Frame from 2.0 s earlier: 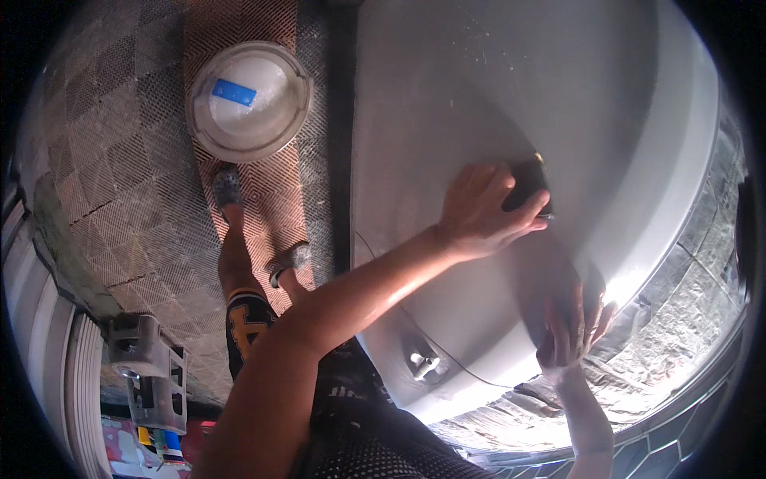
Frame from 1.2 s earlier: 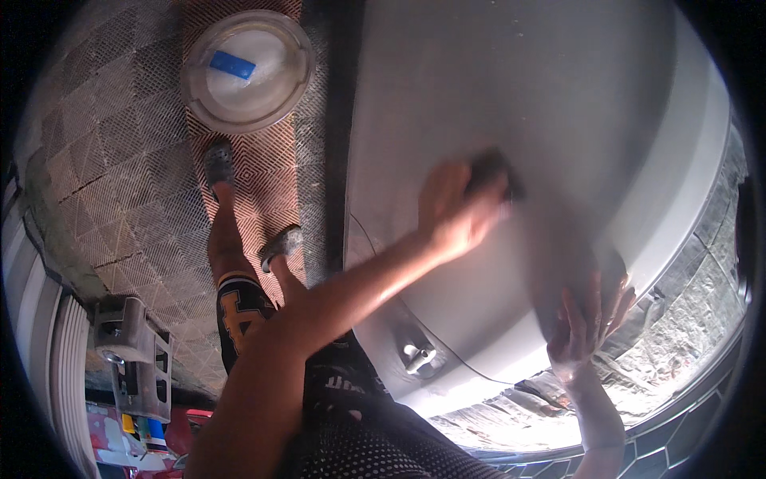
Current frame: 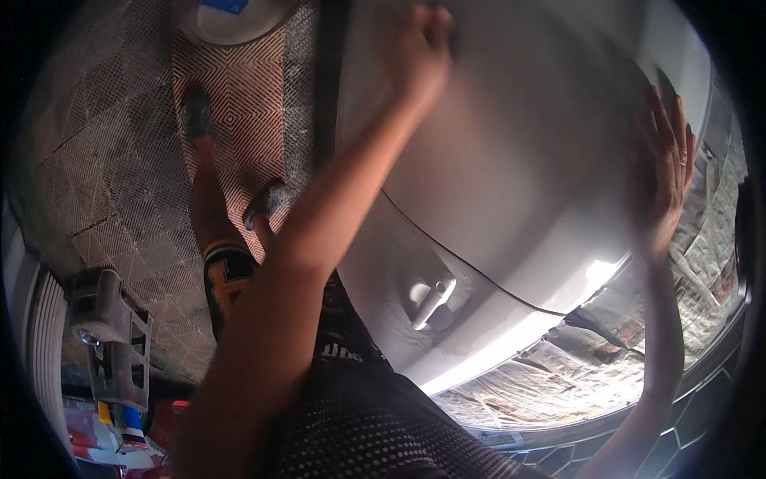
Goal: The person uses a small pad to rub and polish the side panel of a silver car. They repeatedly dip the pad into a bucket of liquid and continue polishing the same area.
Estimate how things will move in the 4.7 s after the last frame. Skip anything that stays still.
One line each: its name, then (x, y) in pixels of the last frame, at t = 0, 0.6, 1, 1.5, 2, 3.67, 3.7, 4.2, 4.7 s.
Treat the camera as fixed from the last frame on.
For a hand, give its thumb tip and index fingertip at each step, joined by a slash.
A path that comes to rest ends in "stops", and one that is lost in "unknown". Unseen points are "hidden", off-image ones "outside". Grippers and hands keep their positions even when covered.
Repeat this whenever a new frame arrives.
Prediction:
black sandpaper sheet with tan backing: (448, 31) (443, 177) (420, 153) (377, 96) (468, 78) (589, 24) (587, 6) (492, 61) outside
left hand: (457, 35)/(445, 39) (448, 176)/(431, 164) (414, 147)/(405, 149) (388, 99)/(382, 106) (477, 103)/(463, 87) outside outside (504, 87)/(501, 53) (575, 8)/outside
right hand: (643, 146)/(635, 113) (651, 150)/(641, 115) (653, 148)/(643, 111) (651, 144)/(641, 108) (647, 153)/(636, 118) (610, 195)/(612, 166) (610, 195)/(612, 166) (602, 185)/(605, 156) (565, 20)/outside

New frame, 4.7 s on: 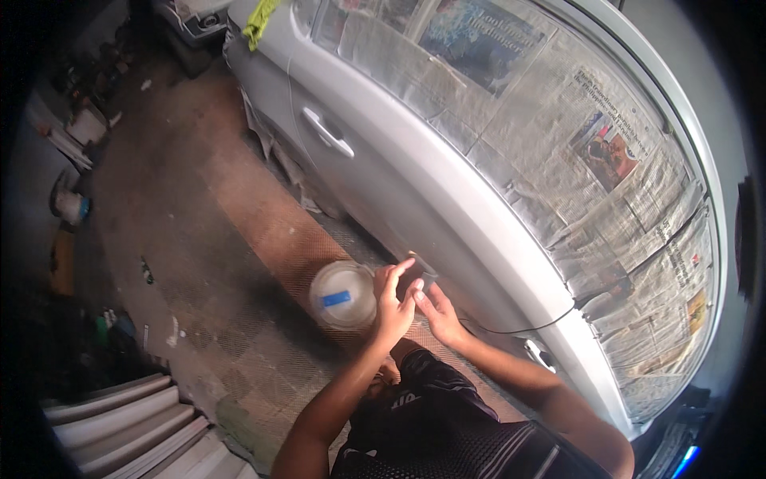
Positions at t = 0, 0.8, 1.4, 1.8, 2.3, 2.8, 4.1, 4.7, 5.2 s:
black sandpaper sheet with tan backing: (413, 277) (411, 235) (397, 415) (401, 406) (346, 405) (311, 416) (311, 427) (378, 359) (345, 291)
dark gray rectangular sanding block: hidden (301, 102) (477, 230) (372, 160) (342, 101) (487, 262) (491, 289) (373, 298) (331, 282)
left hand: (419, 281)/(413, 262) (305, 107)/(295, 98) (454, 225)/(470, 212) (376, 164)/(367, 144) (346, 108)/(338, 91) (473, 265)/(485, 258) (472, 291)/(509, 297) (376, 305)/(397, 293) (340, 282)/(343, 273)
right hand: (421, 292)/(415, 280) (426, 239)/(421, 247) (415, 410)/(406, 415) (407, 403)/(404, 403) (360, 406)/(354, 407) (322, 423)/(315, 420) (318, 439)/(315, 431) (388, 362)/(388, 358) (351, 297)/(344, 300)

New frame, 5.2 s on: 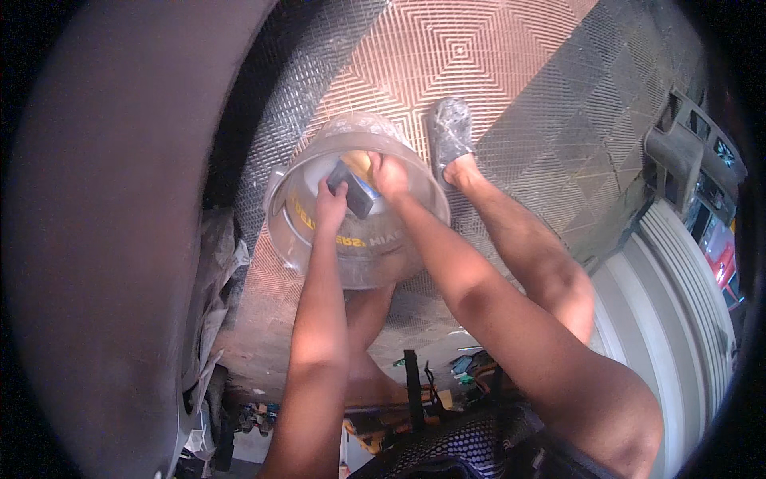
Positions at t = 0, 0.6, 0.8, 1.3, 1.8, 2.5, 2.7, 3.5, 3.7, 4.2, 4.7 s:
black sandpaper sheet with tan backing: (360, 164) (348, 224) (298, 338) hidden hidden hidden hidden hidden hidden hidden hidden
dark gray rectangular sanding block: (351, 189) (348, 197) (347, 200) (344, 210) stops
left hand: (345, 184)/(329, 176) (327, 228)/(311, 199) (258, 330)/(242, 329) unknown
right hand: (370, 155)/(378, 158) (348, 216)/(338, 186) (333, 332)/(303, 305) unknown

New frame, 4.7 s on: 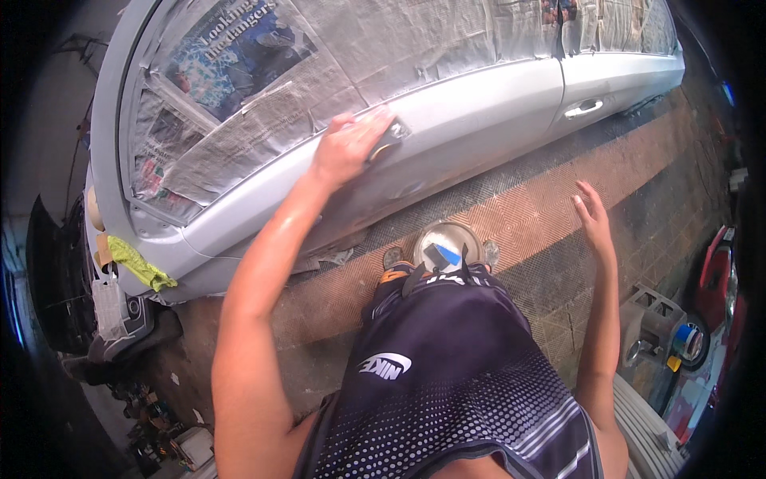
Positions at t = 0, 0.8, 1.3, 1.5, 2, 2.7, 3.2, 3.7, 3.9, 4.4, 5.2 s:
black sandpaper sheet with tan backing: (388, 137) (440, 117) (289, 193) (397, 132) (327, 172) (424, 120) (366, 143) (514, 87) (457, 110) (388, 133) (530, 89)
left hand: (354, 147)/(376, 121) (440, 131)/(454, 90) (293, 199)/(301, 155) (371, 153)/(389, 120) (319, 181)/(323, 151) (411, 131)/(425, 101) (356, 153)/(370, 122) (501, 102)/(511, 76) (433, 128)/(449, 96) (385, 150)/(385, 121) (505, 88)/(531, 71)
right hand: (580, 204)/(582, 191) (596, 253)/(602, 234) (582, 294)/(583, 293) (587, 230)/(588, 221) (577, 235)/(581, 221) (573, 305)/(577, 301) (576, 248)/(580, 247) (570, 256)/(574, 253) (569, 238)/(573, 235) (555, 220)/(547, 214) (670, 277)/(678, 227)

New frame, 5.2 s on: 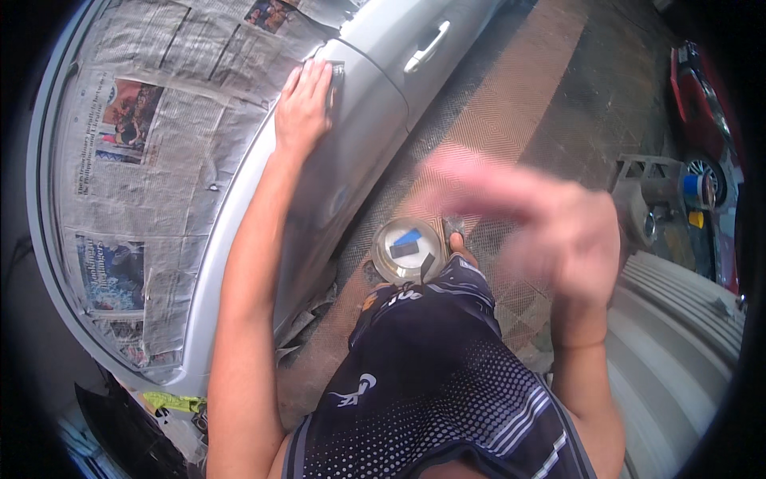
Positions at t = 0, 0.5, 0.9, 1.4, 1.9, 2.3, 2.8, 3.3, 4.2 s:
black sandpaper sheet with tan backing: (334, 89) (319, 109) (273, 332) (416, 263) (407, 274) (399, 283) (224, 286) (225, 296) (235, 269)
left hand: (312, 108)/(320, 73) (307, 135)/(305, 97) (277, 336)/(267, 329) (415, 258)/(414, 263) (427, 246)/(433, 246) (390, 283)/(394, 284) (212, 298)/(222, 295) (215, 284)/(232, 299) (220, 276)/(229, 299)
right hand: (560, 279)/(527, 215) (549, 134)/(535, 111) (510, 191)/(506, 189) (474, 175)/(467, 169) (474, 147)/(471, 145) (364, 200)/(352, 211) (277, 157)/(262, 176) (294, 157)/(280, 172) (298, 157)/(286, 173)

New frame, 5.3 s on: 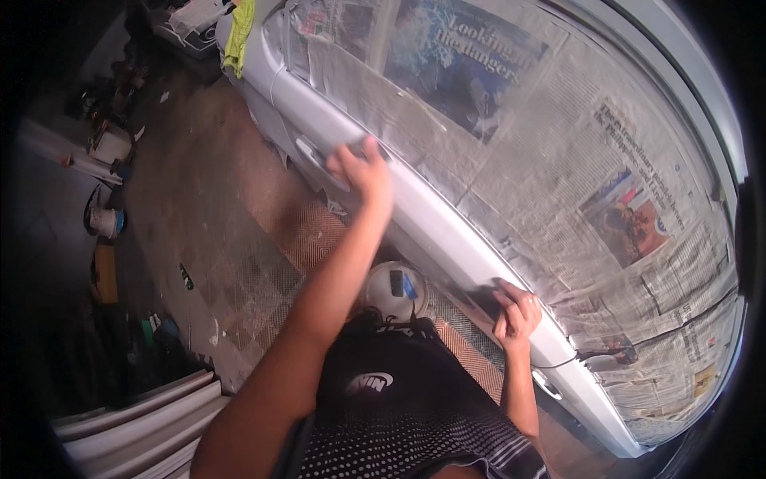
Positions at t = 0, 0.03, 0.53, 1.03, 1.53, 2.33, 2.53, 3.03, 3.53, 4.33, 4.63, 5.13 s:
black sandpaper sheet with tan backing: (363, 150) (373, 154) (360, 142) (318, 111) (319, 109) (321, 110) (367, 145) (343, 123) (303, 99) (299, 89) (285, 77) (324, 117)
left hand: (347, 123)/(323, 128) (361, 133)/(334, 135) (370, 134)/(347, 138) (337, 106)/(323, 117) (334, 106)/(317, 112) (335, 107)/(318, 113) (373, 133)/(357, 137) (357, 121)/(343, 131) (321, 96)/(309, 103) (309, 87)/(296, 93) (302, 75)/(290, 84) (337, 113)/(323, 122)
right hand: (503, 303)/(498, 296) (505, 304)/(500, 297) (509, 300)/(504, 293) (506, 298)/(501, 290) (505, 301)/(502, 291) (504, 301)/(501, 292) (505, 304)/(503, 293) (504, 299)/(498, 291) (475, 307)/(462, 296) (284, 322)/(244, 323) (466, 265)/(464, 255) (470, 269)/(468, 261)

